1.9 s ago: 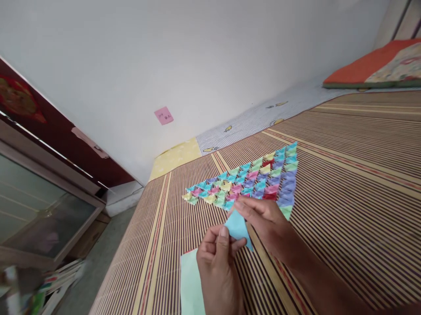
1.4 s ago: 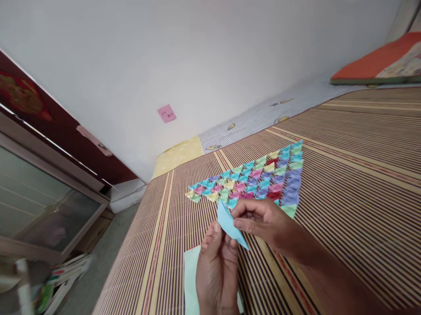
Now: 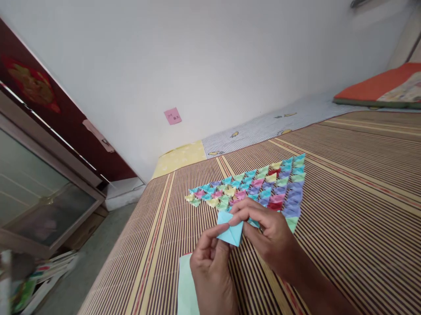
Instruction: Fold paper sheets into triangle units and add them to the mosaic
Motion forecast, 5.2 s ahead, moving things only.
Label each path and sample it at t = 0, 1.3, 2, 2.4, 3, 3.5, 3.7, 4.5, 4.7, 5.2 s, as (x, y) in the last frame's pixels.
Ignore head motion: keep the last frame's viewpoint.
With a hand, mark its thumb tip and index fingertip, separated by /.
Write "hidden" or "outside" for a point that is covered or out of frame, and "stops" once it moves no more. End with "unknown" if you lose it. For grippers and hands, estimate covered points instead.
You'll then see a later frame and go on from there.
light blue origami paper unit: (230, 228) (226, 230) (230, 236) (243, 246) (248, 237) (246, 235) (243, 235) (226, 220) (224, 224) (223, 225)
left hand: (228, 231)/(225, 227) (221, 228)/(217, 231) (219, 229)/(211, 232) (232, 235)/(229, 241) (233, 231)/(234, 239) (238, 236)/(230, 227) (236, 235)/(229, 231) (221, 229)/(212, 227) (228, 232)/(220, 230) (217, 231)/(211, 221)
right hand: (244, 222)/(233, 230) (233, 222)/(238, 235) (234, 222)/(241, 235) (238, 234)/(243, 237) (237, 217)/(246, 238) (238, 212)/(246, 232) (236, 216)/(246, 235) (232, 228)/(243, 236) (233, 225)/(239, 232) (239, 221)/(230, 225)

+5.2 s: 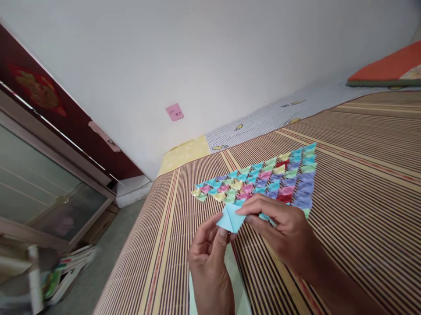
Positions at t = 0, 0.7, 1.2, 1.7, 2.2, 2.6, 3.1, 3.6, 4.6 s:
light blue origami paper unit: (231, 219) (229, 221) (230, 222) (232, 235) (235, 237) (234, 231) (224, 226) (232, 221) (232, 222)
left hand: (225, 225)/(218, 215) (220, 223)/(218, 229) (223, 223)/(219, 229) (228, 226)/(226, 228) (228, 228)/(229, 233) (227, 227)/(224, 229) (219, 224)/(215, 226) (227, 221)/(218, 218) (232, 226)/(229, 228)
right hand: (247, 214)/(238, 218) (236, 219)/(243, 230) (239, 220)/(244, 230) (238, 226)/(246, 235) (237, 220)/(254, 237) (228, 230)/(239, 243) (230, 238)/(240, 248) (238, 220)/(235, 225) (239, 221)/(243, 234)

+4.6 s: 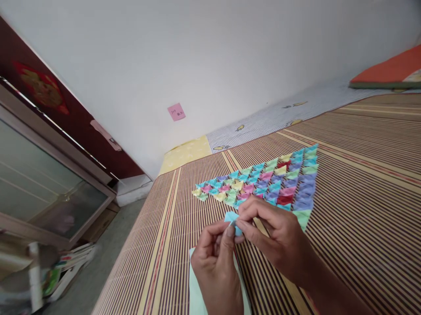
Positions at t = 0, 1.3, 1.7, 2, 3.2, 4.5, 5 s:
light blue origami paper unit: (233, 221) (234, 224) (237, 227) (240, 230) (232, 219) (235, 226) (237, 230)
left hand: (233, 225)/(230, 227) (233, 223)/(222, 215) (238, 225)/(242, 230) (238, 226)/(238, 229) (231, 229)/(229, 228) (231, 226)/(229, 224) (233, 225)/(233, 226)
right hand: (240, 220)/(244, 233) (240, 219)/(238, 216) (239, 221)/(240, 229) (239, 224)/(239, 228) (239, 224)/(239, 233) (242, 227)/(240, 226) (244, 221)/(243, 233)

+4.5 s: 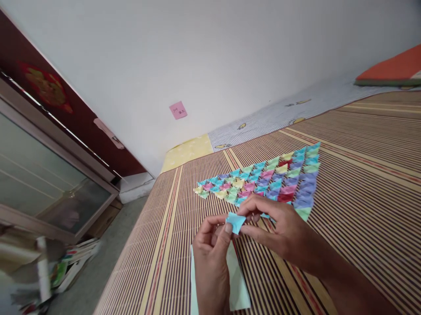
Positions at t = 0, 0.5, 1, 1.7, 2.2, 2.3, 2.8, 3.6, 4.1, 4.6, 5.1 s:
light blue origami paper unit: (235, 222) (237, 226) (233, 225) (236, 234) (244, 235) (244, 235) (230, 225) (234, 226) (233, 221) (231, 224) (230, 228)
left hand: (231, 222)/(229, 220) (233, 221)/(233, 222) (221, 217)/(221, 218) (227, 217)/(225, 216) (235, 218)/(232, 216) (237, 219)/(231, 216) (225, 217)/(219, 217) (228, 216)/(224, 217) (226, 214)/(229, 211) (221, 212)/(232, 216) (219, 213)/(232, 212)
right hand: (242, 223)/(240, 221) (243, 217)/(242, 228) (246, 216)/(244, 226) (238, 225)/(228, 222) (239, 216)/(233, 220) (240, 215)/(234, 219) (242, 223)/(235, 223) (240, 221)/(235, 226) (242, 222)/(232, 220) (236, 219)/(232, 222) (235, 224)/(228, 225)

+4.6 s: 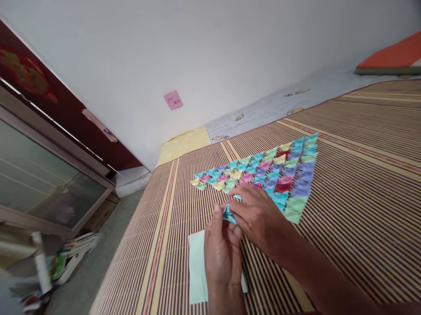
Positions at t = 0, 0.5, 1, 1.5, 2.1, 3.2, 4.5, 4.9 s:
light blue origami paper unit: (229, 214) (228, 218) (230, 216) (231, 218) (211, 193) (209, 190) stops
left hand: (219, 203)/(230, 206) (216, 204)/(230, 203) (206, 205)/(226, 202) (211, 206)/(226, 203) (181, 218)/(182, 212) (177, 220)/(178, 214) stops
right hand: (234, 209)/(230, 213) (233, 214)/(226, 215) (243, 202)/(243, 206) (244, 209)/(244, 214) (213, 188)/(216, 185) (209, 190)/(209, 184) (206, 187)/(206, 180) (205, 186)/(205, 180)

